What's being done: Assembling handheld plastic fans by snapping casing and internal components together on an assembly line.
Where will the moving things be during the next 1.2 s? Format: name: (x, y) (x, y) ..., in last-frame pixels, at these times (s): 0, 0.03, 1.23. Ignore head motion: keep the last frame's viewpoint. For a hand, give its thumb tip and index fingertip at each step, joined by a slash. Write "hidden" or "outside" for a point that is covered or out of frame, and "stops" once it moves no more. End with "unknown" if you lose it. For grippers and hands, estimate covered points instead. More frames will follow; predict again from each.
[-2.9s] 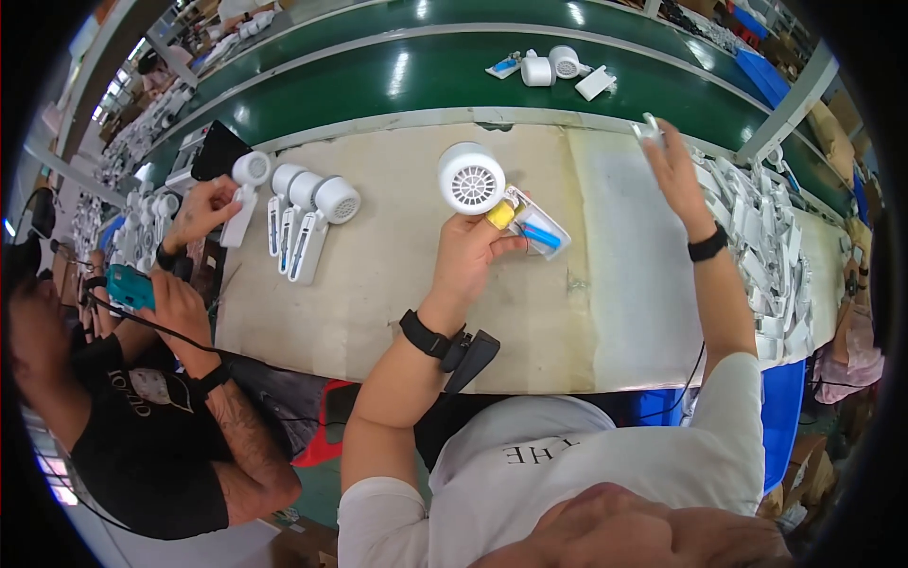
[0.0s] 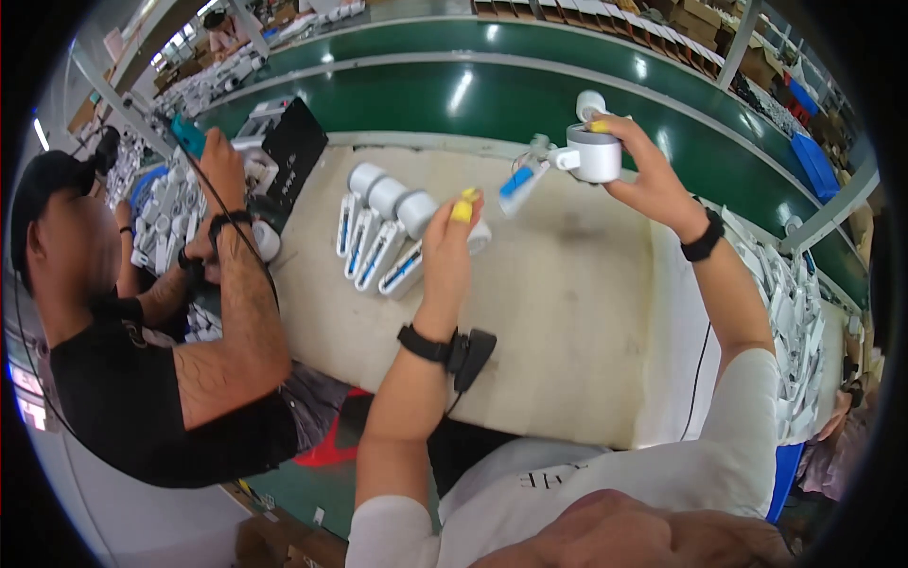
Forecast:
white fan with open handle and blue battery: (570, 158) (575, 174) (659, 296)
left hand: (469, 205)/(475, 191) (466, 200)/(479, 188) (616, 310)/(615, 297)
right hand: (606, 167)/(596, 120) (613, 182)/(604, 133) (679, 295)/(681, 298)

